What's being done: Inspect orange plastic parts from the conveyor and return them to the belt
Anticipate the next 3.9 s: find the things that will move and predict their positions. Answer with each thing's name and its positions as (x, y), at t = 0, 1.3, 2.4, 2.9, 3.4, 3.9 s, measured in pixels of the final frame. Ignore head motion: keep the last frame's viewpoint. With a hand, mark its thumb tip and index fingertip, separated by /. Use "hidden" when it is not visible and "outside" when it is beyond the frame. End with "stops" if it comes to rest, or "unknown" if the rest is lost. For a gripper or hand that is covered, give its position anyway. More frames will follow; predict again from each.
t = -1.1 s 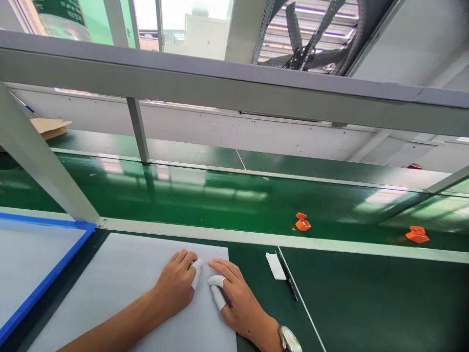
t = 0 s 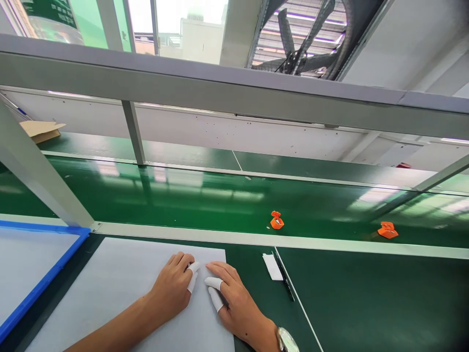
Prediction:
small orange plastic part: (277, 222) (277, 222) (277, 222) (232, 223) (249, 337) (178, 335)
right hand: (224, 294)/(205, 284) (227, 302)/(206, 284) (222, 306)/(207, 293) (217, 308)/(207, 291) (220, 300)/(206, 292) (203, 300)/(195, 283)

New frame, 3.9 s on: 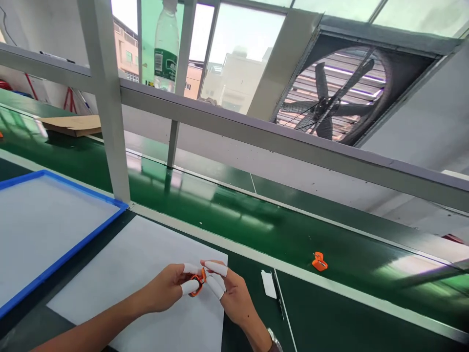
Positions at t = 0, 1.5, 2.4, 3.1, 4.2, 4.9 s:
small orange plastic part: (197, 281) (195, 263) (198, 256) (203, 254) (203, 256) (209, 259)
left hand: (200, 285)/(207, 286) (198, 278)/(205, 270) (200, 278)/(206, 270) (203, 278)/(206, 274) (202, 282)/(210, 268) (201, 290)/(205, 268)
right hand: (209, 278)/(204, 264) (212, 274)/(202, 273) (204, 281)/(199, 270) (206, 281)/(200, 268) (202, 282)/(200, 273) (209, 276)/(204, 268)

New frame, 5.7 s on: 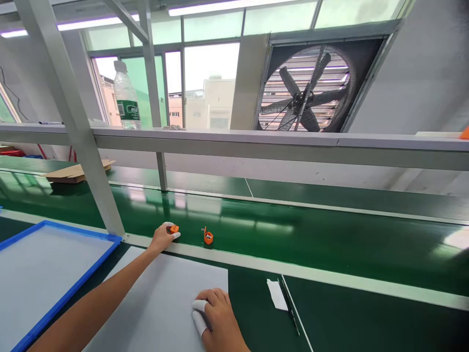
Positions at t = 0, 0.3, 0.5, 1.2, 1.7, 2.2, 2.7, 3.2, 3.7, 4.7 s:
small orange plastic part: (174, 230) (173, 226) (164, 227) stops
small orange plastic part: (208, 238) (208, 238) (208, 238) (190, 281) (182, 294) (173, 292) (177, 294) (180, 293) (174, 288) (196, 236)
left hand: (180, 231)/(175, 227) (178, 229)/(171, 222) (197, 245)/(192, 236) (193, 285)/(195, 277) (187, 305)/(194, 286) (186, 293)/(196, 292) (189, 305)/(198, 286) (190, 305)/(199, 288) (184, 291)/(193, 284) (200, 242)/(196, 228)
right hand: (206, 318)/(193, 310) (207, 320)/(195, 310) (209, 320)/(194, 310) (205, 317)/(191, 313) (198, 305)/(194, 292) (197, 311)/(188, 291) (197, 306)/(196, 291) (195, 307)/(194, 290) (210, 298)/(204, 288) (224, 314)/(207, 300)

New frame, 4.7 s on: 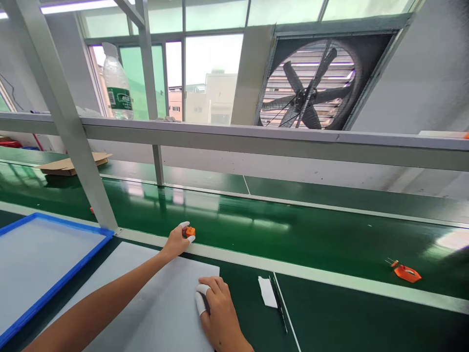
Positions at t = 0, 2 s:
small orange plastic part: (189, 232) (157, 216)
left hand: (194, 237)/(190, 224) (179, 302)/(189, 300)

